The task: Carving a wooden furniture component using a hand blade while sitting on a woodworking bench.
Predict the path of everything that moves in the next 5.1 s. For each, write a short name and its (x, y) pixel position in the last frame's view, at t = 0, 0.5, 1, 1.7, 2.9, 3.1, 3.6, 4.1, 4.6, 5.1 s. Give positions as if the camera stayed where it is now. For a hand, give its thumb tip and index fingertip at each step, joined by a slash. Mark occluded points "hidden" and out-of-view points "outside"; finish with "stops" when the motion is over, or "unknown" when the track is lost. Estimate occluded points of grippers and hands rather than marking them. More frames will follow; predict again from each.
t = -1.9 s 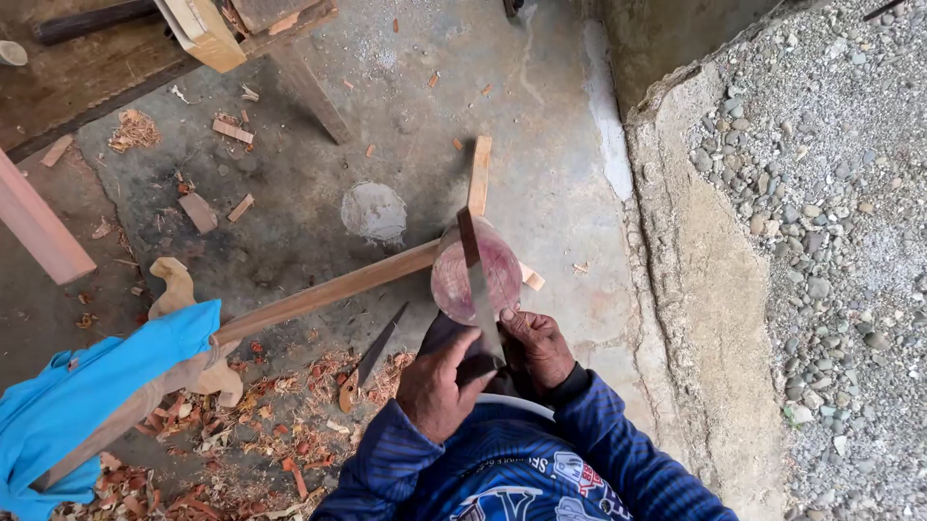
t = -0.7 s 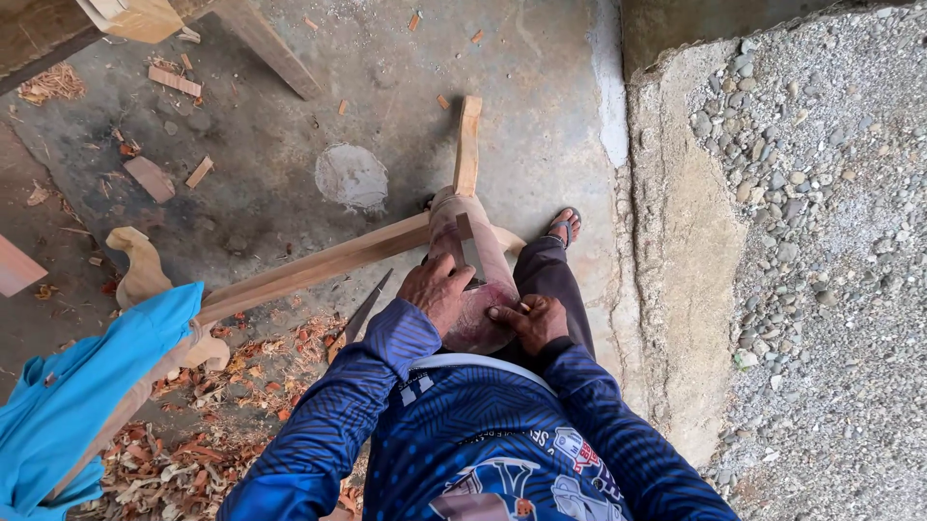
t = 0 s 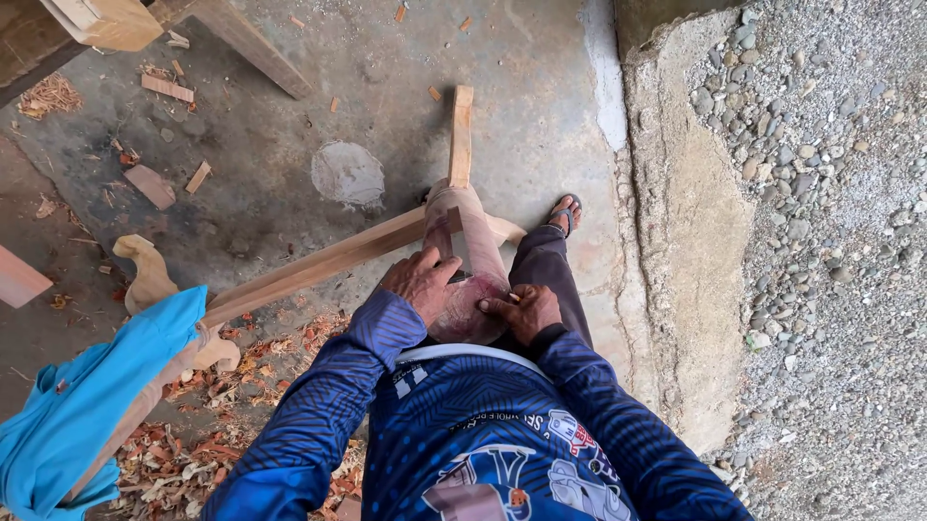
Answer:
short yellow pencil: (514, 298) (514, 298) (512, 298) (509, 295) (510, 295) (511, 298) (510, 296) (507, 296) (504, 249) (488, 233)
right hand: (484, 307)/(511, 317) (485, 307)/(504, 313) (483, 308)/(502, 313) (479, 307)/(504, 315) (481, 309)/(500, 314) (482, 309)/(500, 313) (480, 308)/(499, 311) (478, 308)/(503, 315) (507, 257)/(505, 245) (492, 225)/(490, 231)

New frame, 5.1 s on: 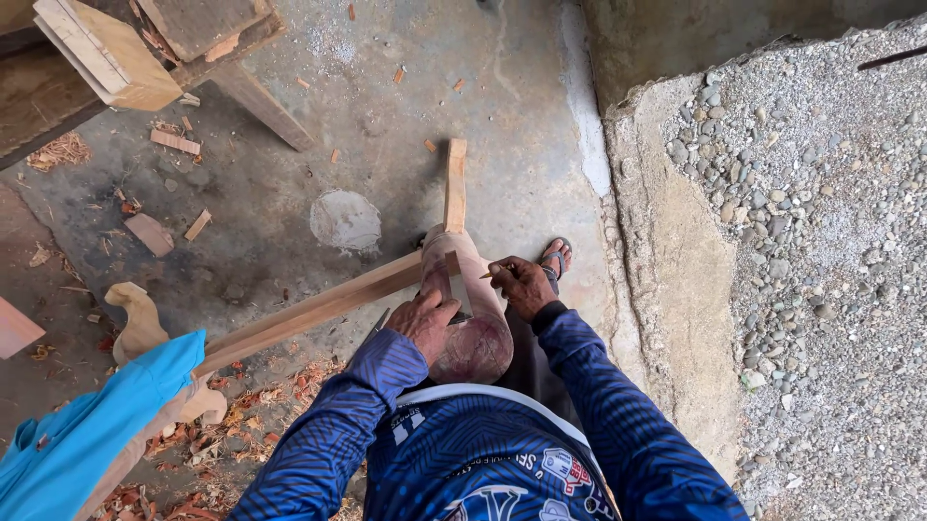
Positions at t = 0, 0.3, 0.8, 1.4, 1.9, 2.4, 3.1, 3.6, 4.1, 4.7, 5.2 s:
metal try square with rusty tip and black handle: (459, 291) (461, 287) (461, 285) (464, 288) (461, 286) (463, 289) (459, 289) (375, 288) (274, 328) (462, 224) (533, 223)
short yellow pencil: (490, 275) (488, 283) (476, 283) (477, 280) (476, 286) (477, 286) (474, 288) (567, 265) hidden hidden hidden
left hand: (441, 327)/(455, 304) (447, 325)/(457, 303) (450, 326)/(458, 305) (450, 328)/(461, 306) (447, 323)/(458, 306) (459, 325)/(461, 305) (447, 324)/(457, 305) (391, 279)/(382, 274) (288, 319)/(281, 324) (399, 236)/(396, 236) (501, 208)/(492, 211)
right hand: (494, 268)/(491, 273) (488, 271)/(486, 278) (478, 284)/(476, 281) (475, 281)/(474, 281) (476, 285)/(479, 289) (477, 284)/(476, 282) (480, 292)/(472, 291) (575, 256)/(568, 261) (549, 379)/(546, 381) (492, 389)/(488, 394) (468, 408)/(461, 409)

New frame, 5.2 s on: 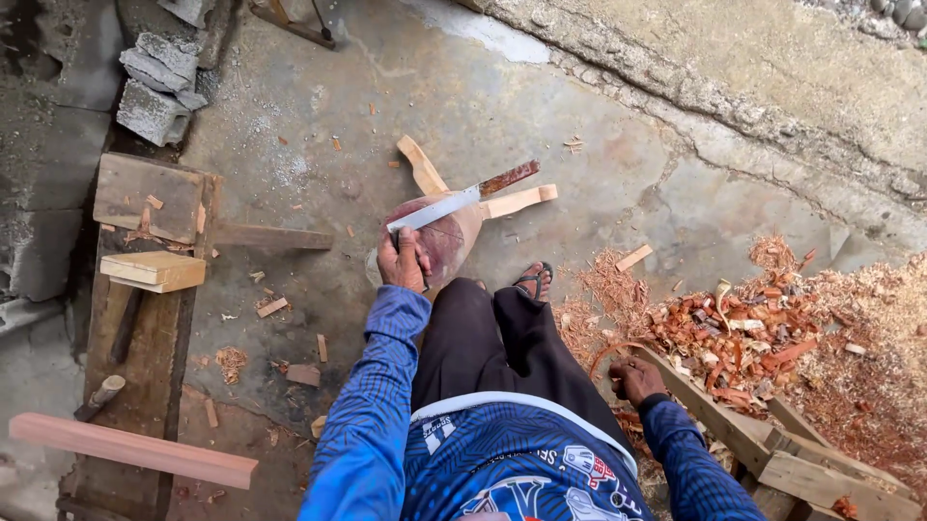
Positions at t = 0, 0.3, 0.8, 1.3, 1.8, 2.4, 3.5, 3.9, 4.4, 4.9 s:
short yellow pencil: hidden hidden hidden (440, 283) hidden hidden hidden (430, 272) (436, 266) (444, 257)
left hand: (406, 229)/(413, 232) (400, 218)/(402, 223) (430, 227)/(413, 224) (431, 237)/(417, 234) (409, 276)/(422, 263) (419, 267)/(455, 258) (427, 228)/(400, 241) (429, 206)/(429, 152) (434, 220)/(439, 201) (426, 216)/(423, 182)
right hand: (614, 364)/(610, 368) (608, 367)/(605, 373) (551, 346)/(546, 350) (419, 276)/(424, 268) (423, 269)/(429, 259) (422, 271)/(418, 266) (419, 258)/(414, 244) (419, 256)/(412, 240) (420, 252)/(418, 248) (431, 239)/(423, 226)

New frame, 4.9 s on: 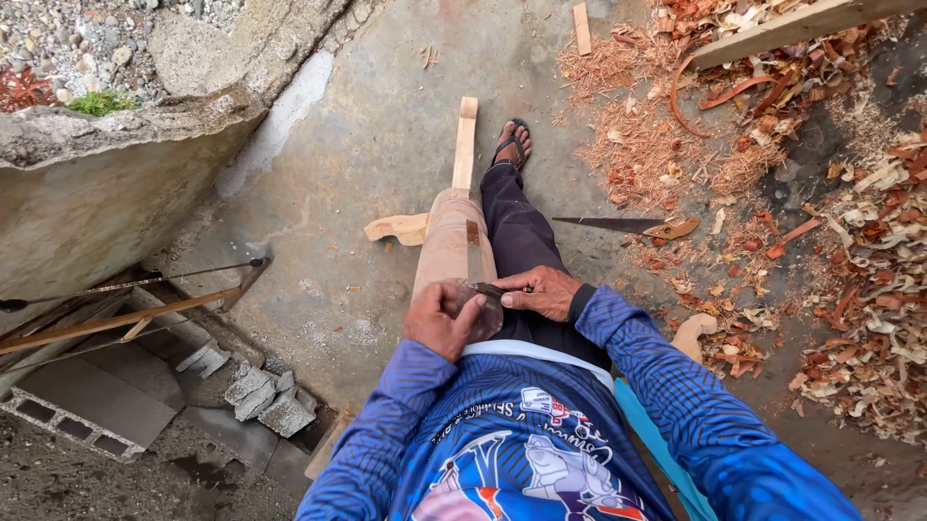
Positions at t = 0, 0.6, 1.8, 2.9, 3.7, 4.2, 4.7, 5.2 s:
metal try square with rusty tip and black handle: (475, 263) (469, 267) (462, 256) (462, 255) (458, 262) stops
left hand: (482, 304)/(450, 292) (520, 332)/(529, 308) (511, 309)/(509, 293) (531, 312)/(509, 296) (527, 317)/(503, 304) stops
right hand: (505, 301)/(490, 291) (502, 308)/(489, 295) (526, 294)/(522, 298) (525, 288)/(523, 298) (516, 292)/(517, 305) stops

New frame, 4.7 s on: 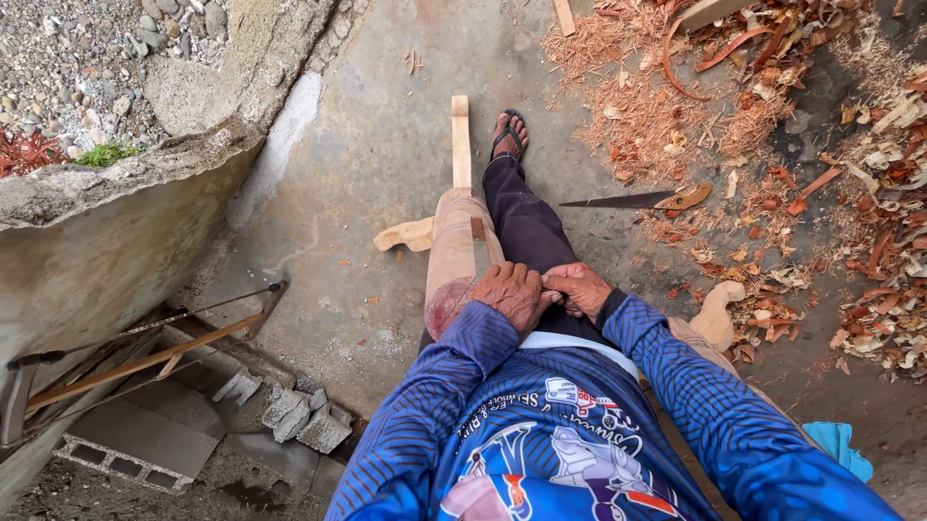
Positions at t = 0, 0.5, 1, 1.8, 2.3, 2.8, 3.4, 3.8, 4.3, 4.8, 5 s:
short yellow pencil: hidden hidden hidden hidden hidden hidden hidden (569, 246) (468, 235) stops
left hand: (556, 298)/(529, 287) (555, 299)/(530, 286) (555, 300)/(530, 285) (549, 298)/(522, 288) (550, 299)/(524, 287) (550, 299)/(524, 287) (550, 298)/(525, 286) (553, 299)/(526, 287) (555, 297)/(532, 278) (551, 294)/(531, 267) (551, 294)/(533, 268)
right hand: (545, 277)/(546, 288) (545, 278)/(547, 290) (548, 275)/(549, 284) (541, 278)/(541, 285) (542, 279)/(543, 284) (542, 279)/(544, 284) (544, 279)/(543, 283) (556, 231)/(542, 238) (463, 223)/(469, 232) stops

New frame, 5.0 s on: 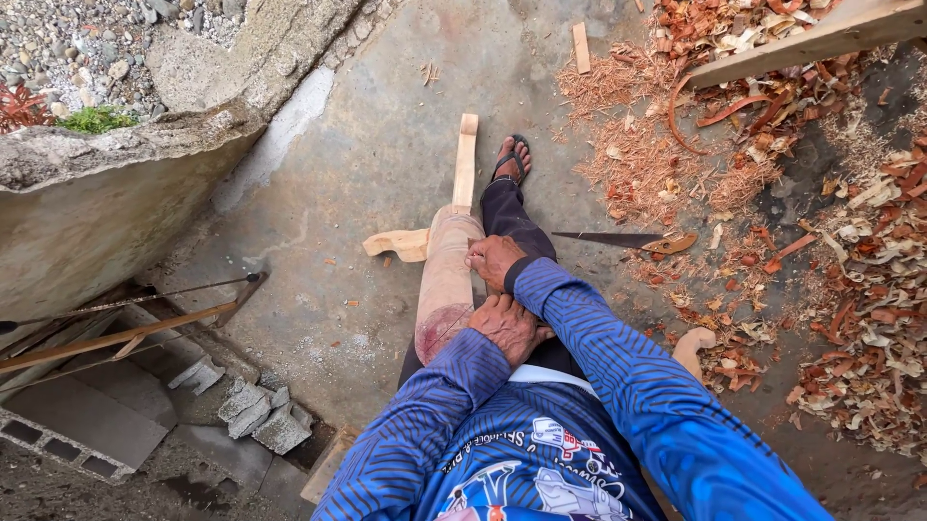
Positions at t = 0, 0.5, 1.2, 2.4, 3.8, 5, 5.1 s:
short yellow pencil: (471, 266) (473, 277) (470, 264) (473, 270) (471, 261) (472, 293) (468, 259)
left hand: (547, 336)/(531, 308) (547, 335)/(533, 299) (545, 329)/(539, 303) (550, 328)/(539, 291) stops
right hand: (469, 261)/(469, 262) (468, 265)/(477, 269) (467, 259)/(468, 258) (466, 259)/(472, 260) (469, 256)/(472, 255) (464, 279)/(474, 276) (466, 245)/(471, 250)

